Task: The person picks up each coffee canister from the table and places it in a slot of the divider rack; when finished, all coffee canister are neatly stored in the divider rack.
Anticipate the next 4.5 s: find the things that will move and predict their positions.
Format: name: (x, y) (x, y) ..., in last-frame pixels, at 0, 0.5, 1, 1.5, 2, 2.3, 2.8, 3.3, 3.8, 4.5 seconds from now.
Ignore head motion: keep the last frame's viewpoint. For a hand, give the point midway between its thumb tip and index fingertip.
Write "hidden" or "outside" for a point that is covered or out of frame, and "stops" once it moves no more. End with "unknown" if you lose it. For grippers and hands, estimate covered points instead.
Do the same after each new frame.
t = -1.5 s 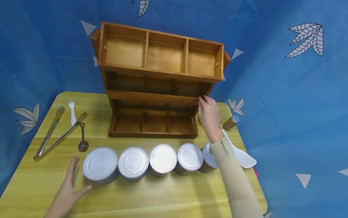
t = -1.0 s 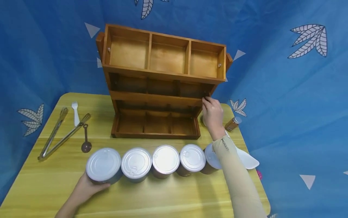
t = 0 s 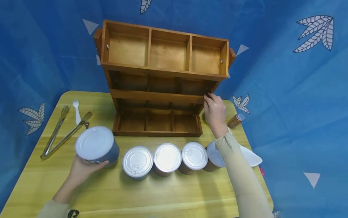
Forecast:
large blue coffee canister: (98, 147) (116, 126) (126, 118) (131, 113) stops
left hand: (102, 149) (118, 127) (127, 118) (131, 113) (134, 115) (133, 116) (132, 118) (113, 147) (133, 166) (139, 163)

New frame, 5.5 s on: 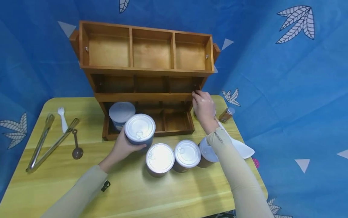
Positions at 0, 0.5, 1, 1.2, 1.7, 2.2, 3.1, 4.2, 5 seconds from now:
blue coffee canister: (140, 131) (149, 122) (152, 116) stops
red-brown coffee canister: (160, 160) (160, 160) (160, 160) (160, 160) (160, 160) (160, 160) (160, 160) (160, 160) (160, 137)
left hand: (141, 132) (150, 121) (152, 114) (153, 112) (153, 112) (153, 115) (136, 153) (161, 161) (162, 136)

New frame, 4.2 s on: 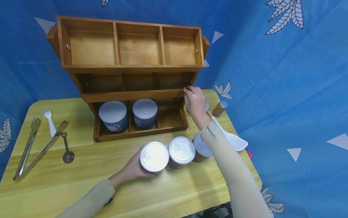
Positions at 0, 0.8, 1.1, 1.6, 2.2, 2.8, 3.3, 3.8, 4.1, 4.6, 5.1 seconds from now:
red-brown coffee canister: (154, 158) (153, 135) (162, 127) (170, 117) (173, 109) (173, 107) (172, 109) (173, 110) (172, 111) (174, 114) (174, 114)
left hand: (155, 159) (155, 135) (164, 127) (171, 119) (174, 111) (175, 109) (173, 112) (173, 112) (171, 114) (154, 122) (89, 93)

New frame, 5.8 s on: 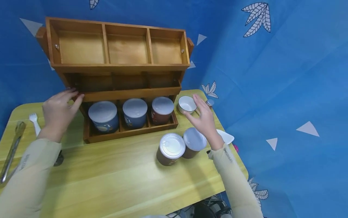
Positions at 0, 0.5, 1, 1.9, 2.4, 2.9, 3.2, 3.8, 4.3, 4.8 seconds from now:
large dark brown coffee canister: (194, 142) (194, 142) (194, 142) (196, 141) (203, 122) (160, 94) (123, 67) (74, 19) (65, 27) (63, 29)
right hand: (190, 104) (205, 147) (193, 146) (196, 144) (200, 126) (159, 98) (123, 73) (77, 27) (74, 36) (72, 38)

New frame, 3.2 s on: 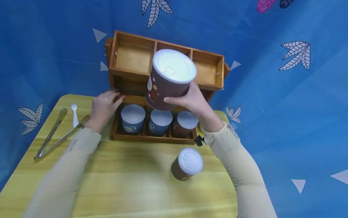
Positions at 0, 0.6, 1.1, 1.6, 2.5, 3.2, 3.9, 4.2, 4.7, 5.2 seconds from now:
brown coffee canister with white lettering: (188, 164) (188, 164) (188, 164) (188, 164) (188, 164) (188, 164) (191, 165) (189, 164) (190, 135) (198, 64)
large dark brown coffee canister: (170, 79) (140, 36) (131, 40) (127, 42) (131, 50) stops
right hand: (169, 84) (141, 42) (135, 48) (132, 49) (169, 103) (207, 164) (192, 167) (190, 166) (192, 136) (197, 70)

